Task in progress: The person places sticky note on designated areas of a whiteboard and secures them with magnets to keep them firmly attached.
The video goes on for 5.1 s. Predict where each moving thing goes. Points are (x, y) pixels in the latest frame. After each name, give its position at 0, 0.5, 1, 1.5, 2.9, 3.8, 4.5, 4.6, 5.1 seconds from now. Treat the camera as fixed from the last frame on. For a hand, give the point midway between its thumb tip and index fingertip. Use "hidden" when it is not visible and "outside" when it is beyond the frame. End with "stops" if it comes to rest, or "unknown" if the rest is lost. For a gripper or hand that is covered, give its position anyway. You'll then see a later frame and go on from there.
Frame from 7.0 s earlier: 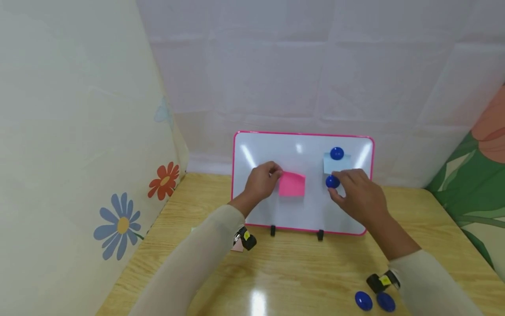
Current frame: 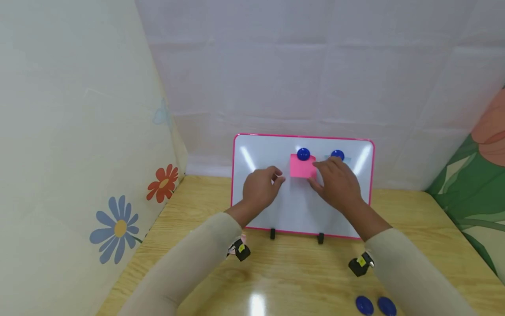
left hand: (275, 177) (267, 183) (263, 190) (257, 201) (236, 225) (221, 229) (216, 230) stops
right hand: (302, 172) (307, 186) (313, 196) (320, 206) (331, 232) (339, 246) (347, 264) (347, 266) (348, 280)

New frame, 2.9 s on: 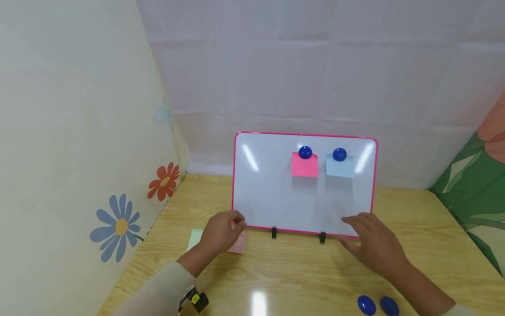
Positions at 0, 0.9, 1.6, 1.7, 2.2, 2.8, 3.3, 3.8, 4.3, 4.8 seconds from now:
left hand: (237, 223) (222, 228) (218, 228) (218, 229) (216, 228) (215, 228) (216, 229) (216, 229) stops
right hand: (332, 231) (341, 246) (349, 264) (349, 266) (350, 280) (349, 295) (352, 302) (351, 307) (350, 308) (354, 310)

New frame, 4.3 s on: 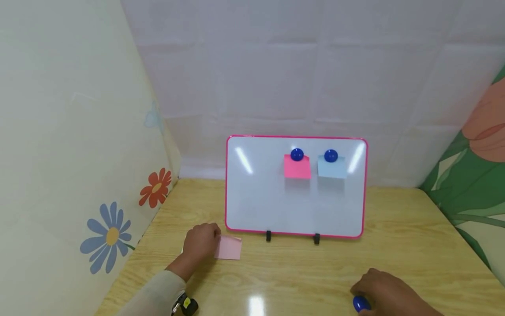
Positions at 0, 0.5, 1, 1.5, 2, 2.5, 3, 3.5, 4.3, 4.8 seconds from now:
pale pink sticky note: (228, 248) (229, 248) (233, 246) (235, 250) (238, 247) (242, 242) (243, 235) (244, 231) (248, 220) (249, 215)
round blue magnet: (361, 305) (361, 305) (362, 305) (360, 297) (360, 283) (359, 270) (358, 261) (355, 253) (346, 237) (340, 228)
left hand: (210, 236) (209, 238) (210, 237) (214, 240) (221, 234) (223, 228) (223, 221) (224, 218) (229, 208) (229, 203)
right hand: (346, 308) (349, 311) (350, 310) (348, 303) (348, 288) (347, 273) (347, 263) (343, 255) (335, 240) (330, 231)

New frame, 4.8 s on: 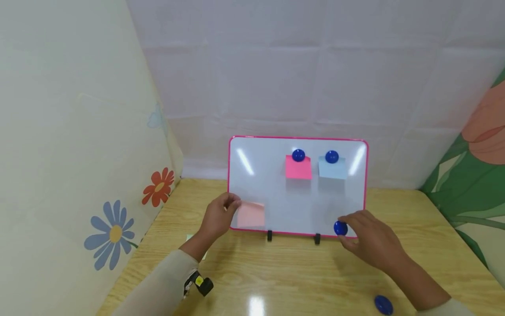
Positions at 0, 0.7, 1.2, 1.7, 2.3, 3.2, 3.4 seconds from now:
pale pink sticky note: (251, 214) (254, 206) (255, 198) (256, 193) (257, 189) (258, 181) (257, 179)
round blue magnet: (340, 228) (334, 216) (329, 210) (325, 202) (321, 197) (311, 188) (309, 186)
left hand: (231, 202) (235, 193) (236, 186) (235, 180) (236, 176) (238, 169) (238, 167)
right hand: (331, 231) (324, 220) (320, 213) (316, 206) (312, 200) (303, 191) (300, 189)

